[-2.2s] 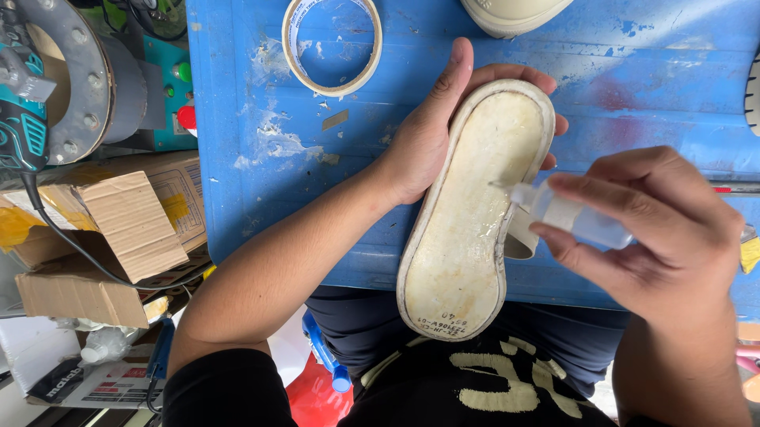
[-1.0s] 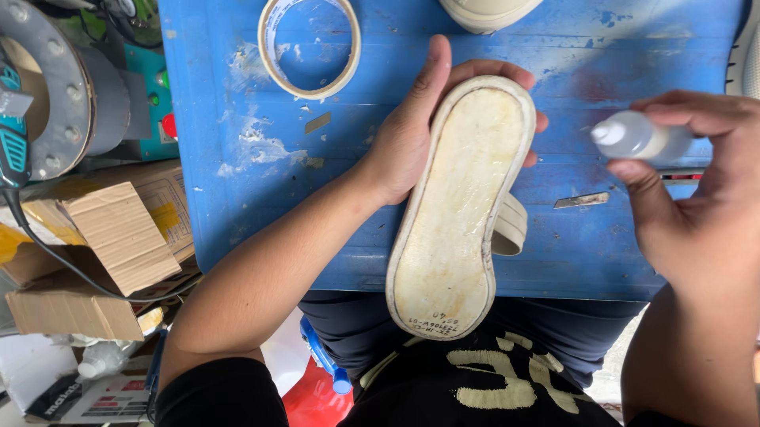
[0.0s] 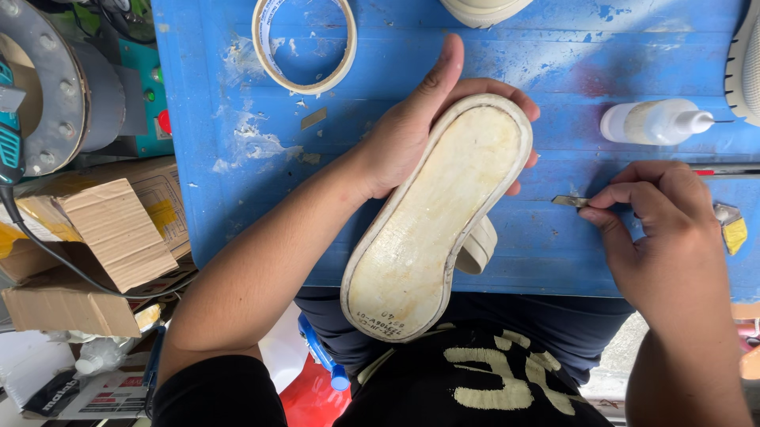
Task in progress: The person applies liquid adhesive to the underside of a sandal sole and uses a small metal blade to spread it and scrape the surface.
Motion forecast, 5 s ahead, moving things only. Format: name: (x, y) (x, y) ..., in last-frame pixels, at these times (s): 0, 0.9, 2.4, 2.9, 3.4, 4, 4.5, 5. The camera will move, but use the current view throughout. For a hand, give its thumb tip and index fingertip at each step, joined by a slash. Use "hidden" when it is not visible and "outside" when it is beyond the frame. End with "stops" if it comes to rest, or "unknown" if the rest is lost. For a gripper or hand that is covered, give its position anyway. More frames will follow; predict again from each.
cream sandal: (433, 216) (411, 227) (401, 232) (406, 225) (425, 215) (444, 213) (448, 211) (449, 209)
small metal blade: (574, 202) hidden (449, 150) (467, 151) (485, 139) (503, 135) (493, 137) (479, 157)
left hand: (443, 32)/(534, 114) (471, 52)/(538, 163) (445, 68)/(509, 170) (437, 63)/(519, 157) (440, 50)/(536, 119) (440, 52)/(529, 103) (438, 49)/(522, 102) (430, 49)/(525, 92)
right hand: (587, 208)/(604, 195) (560, 169)/(560, 166) (492, 141)/(458, 137) (524, 138)/(481, 138) (532, 119)/(508, 129) (534, 144)/(526, 145) (519, 140)/(513, 144) (502, 162)/(498, 162)

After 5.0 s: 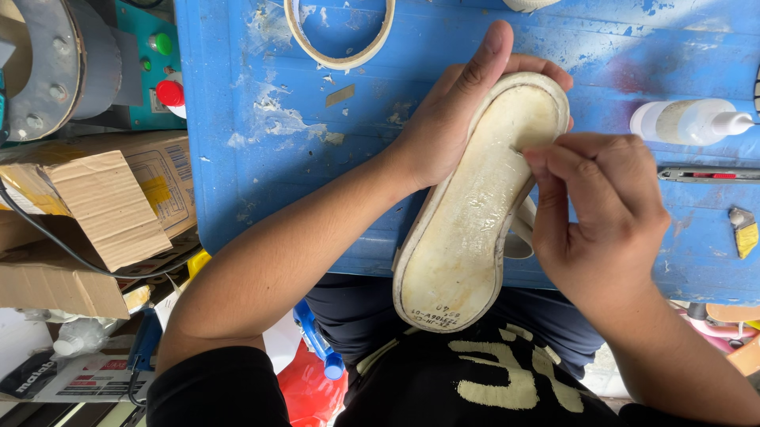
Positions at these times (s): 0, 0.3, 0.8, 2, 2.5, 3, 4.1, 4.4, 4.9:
cream sandal: (481, 203) (481, 199) (482, 196) (474, 187) (464, 171) (459, 177) (461, 177) (464, 182) (490, 183)
small metal blade: (519, 151) (489, 197) (482, 206) (579, 283) (707, 309) (705, 290) (660, 305) (659, 257) (644, 208)
left hand: (484, 33)/(566, 87) (483, 20)/(567, 85) (484, 24)/(570, 82) outside/(538, 70) outside/(497, 71) outside/(489, 73) outside/(498, 67) outside/(511, 60) outside/(525, 48)
right hand: (540, 157)/(539, 156) (520, 205)/(504, 195) (518, 213)/(499, 203) (581, 293)/(579, 287) (702, 319)/(708, 323) (700, 305)/(702, 304) (658, 316)/(662, 316) (665, 276)/(688, 283) (659, 200)/(709, 210)

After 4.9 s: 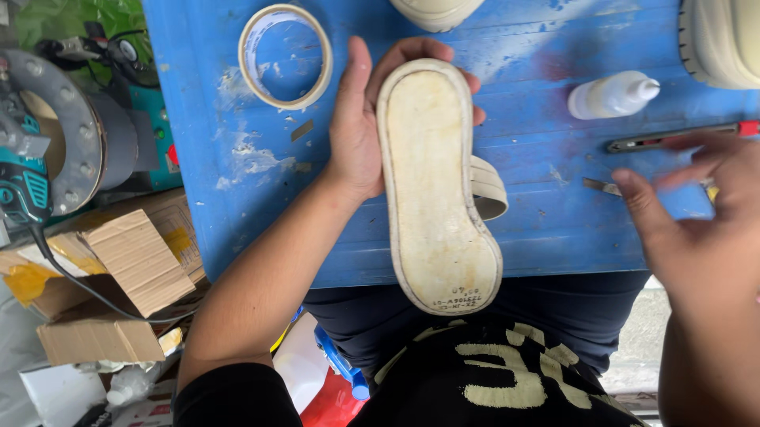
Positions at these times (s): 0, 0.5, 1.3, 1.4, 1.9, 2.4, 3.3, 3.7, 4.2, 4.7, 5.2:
small plastic glue bottle: (612, 96) (557, 155) (498, 214) (504, 216) (517, 205) (495, 224) (523, 233) (531, 238) (523, 239) (577, 103) (600, 64)
left hand: (345, 42)/(439, 69) (351, 31)/(451, 62) (382, 25)/(463, 52) (382, 25)/(464, 51) (385, 26)/(464, 52) (378, 37)/(459, 60) (386, 27)/(467, 50) (383, 26)/(466, 51) (389, 26)/(465, 50) (371, 26)/(464, 54) (375, 21)/(465, 52)
right hand: (612, 178)/(659, 179) (543, 173)/(586, 134) (509, 221)/(488, 184) (514, 226)/(488, 189) (524, 214)/(509, 178) (508, 228)/(492, 193) (541, 232)/(521, 203) (556, 243)/(528, 216) (548, 246)/(523, 218) (595, 122)/(623, 79) (623, 108)/(650, 72)

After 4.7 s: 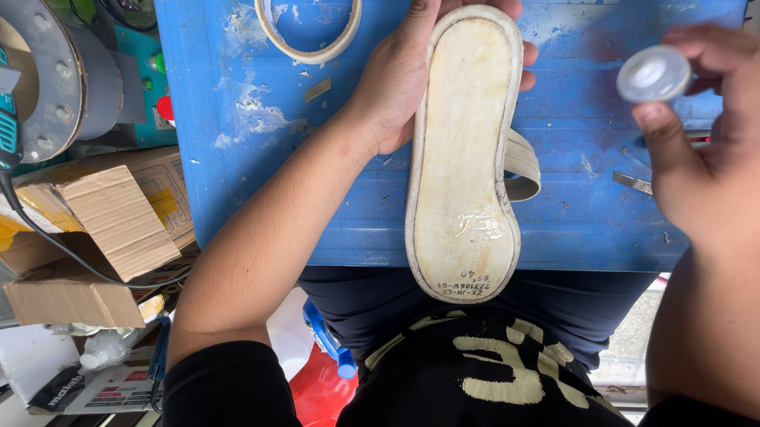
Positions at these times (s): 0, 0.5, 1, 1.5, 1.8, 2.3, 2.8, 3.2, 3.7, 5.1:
small plastic glue bottle: (654, 76) (677, 37) (646, 49) stops
small metal blade: (633, 183) (633, 183) (618, 189) (543, 120) (491, 68) (471, 109) (460, 136) (451, 179) (459, 216) (475, 219)
left hand: outside/(518, 16) outside/(518, 14) outside/(510, 15) outside/(512, 17) outside/(512, 10) outside/(504, 15) outside/(509, 17) outside/(510, 26) outside/(509, 25) (442, 1)/(495, 33)
right hand: (642, 109)/(683, 64) (666, 99)/(706, 61) (633, 191)/(637, 179) (564, 138)/(575, 135) (532, 85)/(524, 72) (509, 104)/(501, 107) (499, 134)/(483, 130) (493, 178)/(474, 168) (503, 221)/(478, 205) (521, 216)/(497, 212)

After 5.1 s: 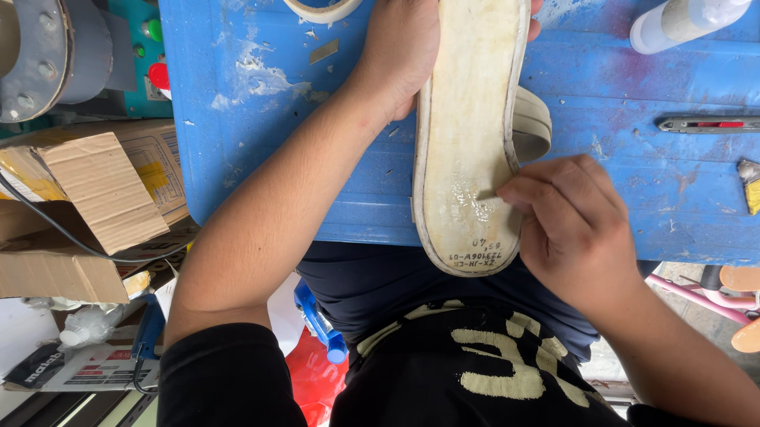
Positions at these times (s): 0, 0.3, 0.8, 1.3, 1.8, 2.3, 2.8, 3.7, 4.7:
small metal blade: (488, 197) (486, 223) (481, 237) (495, 159) (482, 229) (483, 253) (492, 236) (473, 266) (560, 242)
left hand: outside outside outside outside outside/(520, 3) outside/(520, 13) outside/(521, 18) outside/(516, 24) outside
right hand: (535, 197)/(511, 191) (532, 221)/(504, 212) (525, 239)/(501, 230) (529, 162)/(524, 161) (526, 225)/(501, 220) (523, 256)/(496, 248) (516, 233)/(508, 239) (514, 268)/(487, 257) (574, 259)/(578, 236)

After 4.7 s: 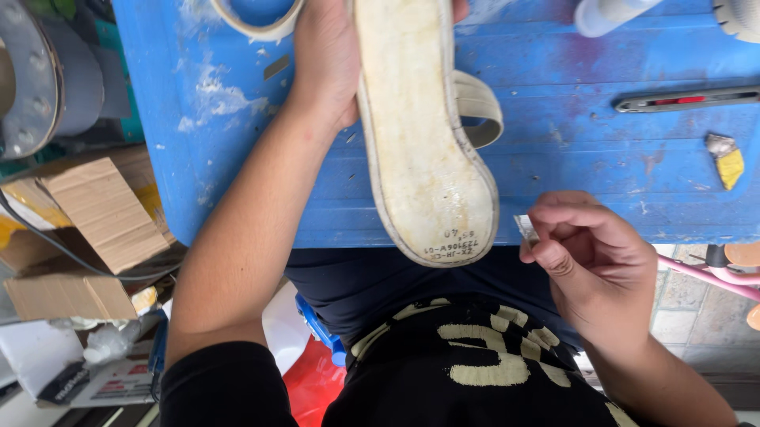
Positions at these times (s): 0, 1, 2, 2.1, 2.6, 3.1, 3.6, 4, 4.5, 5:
cream sandal: (418, 116) (388, 118) (404, 123) (404, 120) (402, 126) (422, 114) (428, 123) (428, 125) (425, 124) (409, 142)
small metal blade: (526, 230) outside outside outside (653, 188) (643, 240) (694, 234) (670, 253) (673, 266) (641, 180)
left hand: outside outside outside outside (345, 86)/(291, 14) (425, 194)/(386, 157) (419, 192)/(392, 163) (420, 194)/(393, 167) (415, 194)/(386, 160) (404, 198)/(353, 166)
right hand: (540, 246)/(543, 223) outside outside outside (659, 200)/(676, 206) (649, 256)/(670, 260) (686, 252)/(694, 251) (677, 270)/(685, 269) (674, 273)/(680, 281) (652, 208)/(665, 205)

